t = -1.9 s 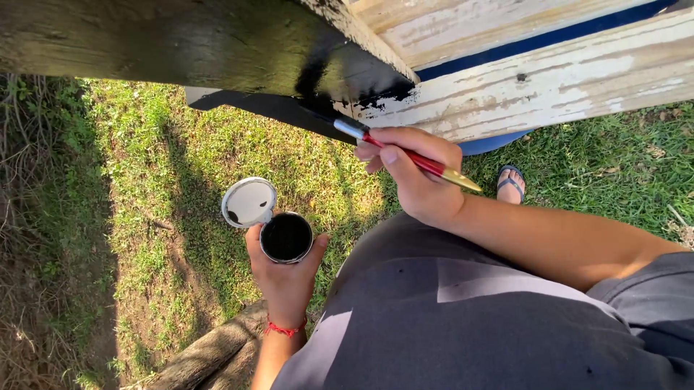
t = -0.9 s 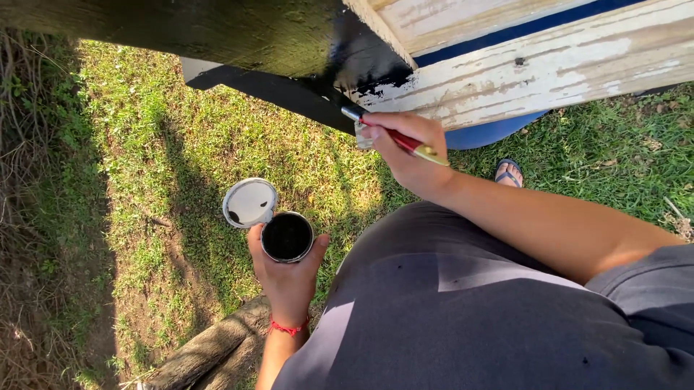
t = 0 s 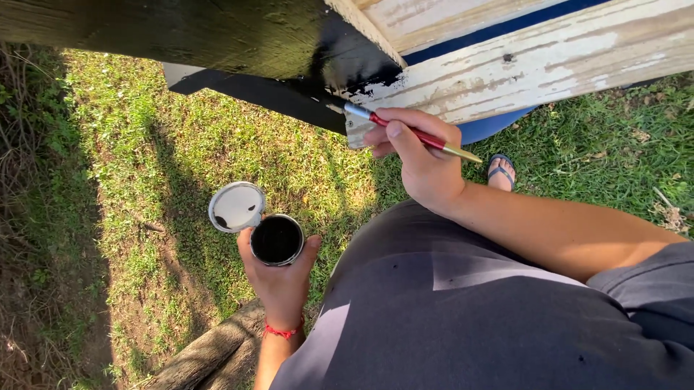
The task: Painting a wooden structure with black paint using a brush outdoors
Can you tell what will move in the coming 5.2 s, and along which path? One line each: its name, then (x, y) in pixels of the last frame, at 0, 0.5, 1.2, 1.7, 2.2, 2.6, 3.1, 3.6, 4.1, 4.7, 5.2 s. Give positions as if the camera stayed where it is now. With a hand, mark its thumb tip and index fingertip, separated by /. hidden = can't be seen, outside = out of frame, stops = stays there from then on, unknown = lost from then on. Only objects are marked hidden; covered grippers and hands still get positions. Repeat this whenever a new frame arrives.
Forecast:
red-handled paintbrush: (399, 128) (388, 141) (383, 111) (387, 111) (379, 96) (381, 107) (389, 98) (410, 114) (403, 89) (373, 103) (397, 114)
right hand: (389, 126)/(375, 116) (380, 140)/(367, 125) (367, 114)/(358, 101) (375, 112)/(361, 104) (366, 98)/(354, 93) (373, 103)/(362, 102) (374, 92)/(361, 96) (390, 114)/(374, 109) (394, 88)/(375, 92) (366, 99)/(355, 94) (385, 113)/(370, 108)

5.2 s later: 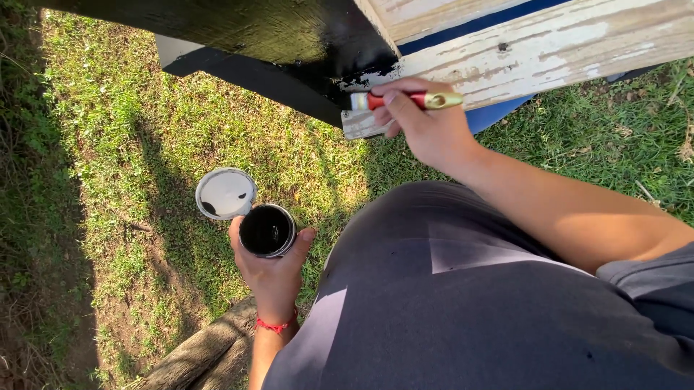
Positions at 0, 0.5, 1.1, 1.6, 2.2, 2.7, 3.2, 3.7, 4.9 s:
red-handled paintbrush: (397, 101) (404, 106) (392, 114) (388, 129) (409, 106) (366, 126) (343, 136) (333, 133) (325, 179)
small can of black paint with white flip lid: (267, 230) (266, 226) (269, 223) (270, 222) (267, 220) (273, 224) (268, 233) (264, 234) (217, 250)
left hand: (314, 229)/(258, 217) (312, 229)/(254, 216) (314, 229)/(257, 213) (313, 226)/(260, 211) (310, 225)/(255, 210) (314, 227)/(262, 206) (307, 236)/(265, 221) (304, 237)/(262, 227) (247, 264)/(214, 231)
right hand: (385, 99)/(370, 95) (395, 109)/(373, 95) (377, 120)/(359, 110) (378, 126)/(354, 115) (399, 111)/(377, 99) (359, 131)/(337, 112) (342, 136)/(317, 123) (328, 129)/(306, 120) (317, 174)/(308, 158)

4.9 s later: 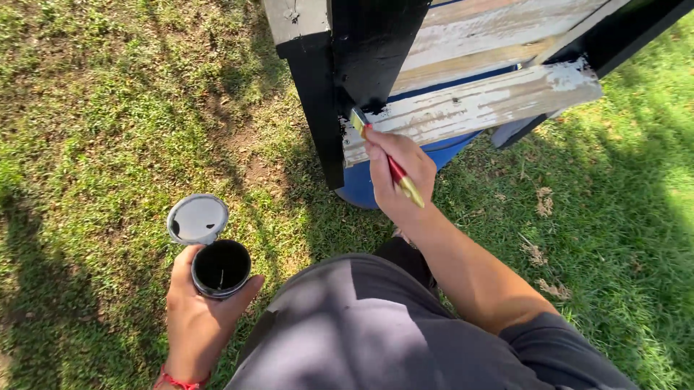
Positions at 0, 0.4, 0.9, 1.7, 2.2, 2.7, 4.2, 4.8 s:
red-handled paintbrush: (383, 153) (369, 134) (350, 128) (380, 129) (417, 150) (436, 133) (397, 120) (408, 110)
small can of black paint with white flip lid: (221, 269) (209, 278) (201, 283) (203, 277) (286, 241) (363, 256) (228, 310) (225, 303)
left hand: (260, 280)/(215, 251) (244, 291)/(198, 259) (234, 294)/(196, 268) (242, 288)/(197, 262) (327, 245)/(276, 230) (387, 245)/(338, 242) (263, 314)/(220, 297) (255, 311)/(226, 279)
right hand: (375, 149)/(369, 136) (358, 135)/(353, 116) (346, 130)/(338, 112) (374, 141)/(373, 117) (410, 151)/(401, 143) (431, 137)/(421, 128) (392, 120)/(376, 125) (403, 111)/(393, 110)

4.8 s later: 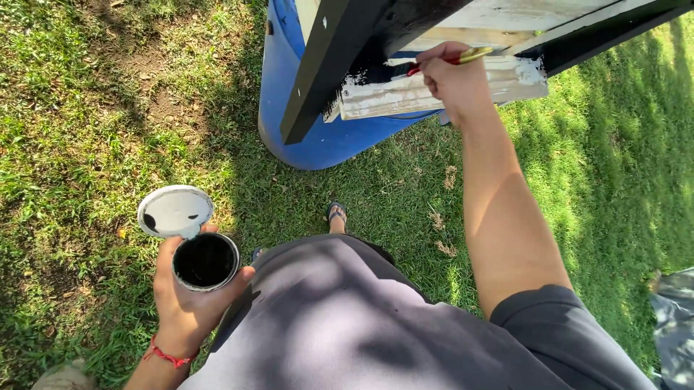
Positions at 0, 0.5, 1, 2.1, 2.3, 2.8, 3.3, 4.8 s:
red-handled paintbrush: (428, 66) (417, 52) (489, 88) (520, 45) (527, 59) outside outside (618, 59)
small can of black paint with white flip lid: (206, 261) (206, 265) (208, 263) (292, 223) (341, 214) (428, 171) (447, 144) (359, 169)
left hand: (247, 270)/(204, 233) (251, 274)/(205, 236) (257, 279)/(211, 234) (363, 245)/(321, 200) (413, 227)/(382, 191) (506, 169)/(479, 149) (520, 129)/(533, 90) (434, 161)/(402, 127)
right hand: (421, 66)/(414, 63) (411, 55)/(403, 52) (480, 91)/(479, 84) (525, 43)/(504, 28) (529, 65)/(509, 35) (684, 108)/(682, 88) (672, 160)/(682, 136) (624, 62)/(616, 52)

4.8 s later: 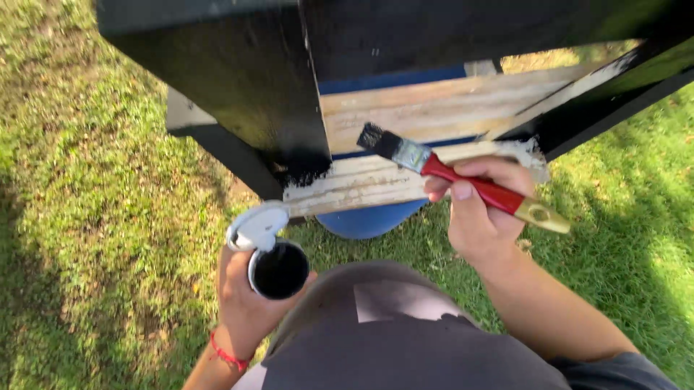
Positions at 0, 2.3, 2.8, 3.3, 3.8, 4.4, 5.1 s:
red-handled paintbrush: (461, 181) (590, 232) (597, 252) (592, 237) (544, 200) (444, 154) (419, 138)
small can of black paint with white flip lid: (279, 270) (416, 179) (416, 179) (399, 170) (354, 246) (288, 314) (294, 317)
left hand: (314, 274)/(265, 244) (480, 218)/(515, 219) (345, 373)/(360, 370) (424, 204)/(394, 152) (384, 258)/(343, 219) (329, 322)/(263, 286) (333, 327)/(268, 289)
right hand: (460, 186)/(465, 171) (566, 194)/(581, 214) (605, 267)/(619, 257) (624, 237)/(621, 255) (580, 212)/(548, 198) (454, 160)/(428, 140) (426, 153)/(395, 133)

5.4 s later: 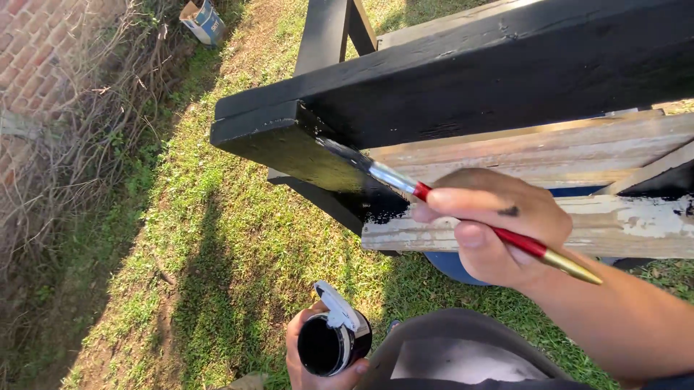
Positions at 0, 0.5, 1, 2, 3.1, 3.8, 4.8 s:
red-handled paintbrush: (450, 206) (429, 194) (428, 206) (418, 220) (426, 205) (461, 204) (440, 240)
small can of black paint with white flip lid: (332, 342) (329, 352) (326, 357) (320, 358) (320, 361) (327, 366) (330, 358)
left hand: (366, 364)/(313, 312) (363, 371)/(310, 321) (360, 377)/(304, 327) (357, 374)/(307, 329) (355, 377)/(306, 330) (361, 389)/(309, 334) (362, 384)/(308, 325)
right hand: (457, 222)/(430, 194) (422, 204)/(403, 186) (418, 212)/(399, 197) (408, 236)/(396, 214) (415, 207)/(405, 198) (457, 217)/(441, 203) (426, 234)/(419, 231)

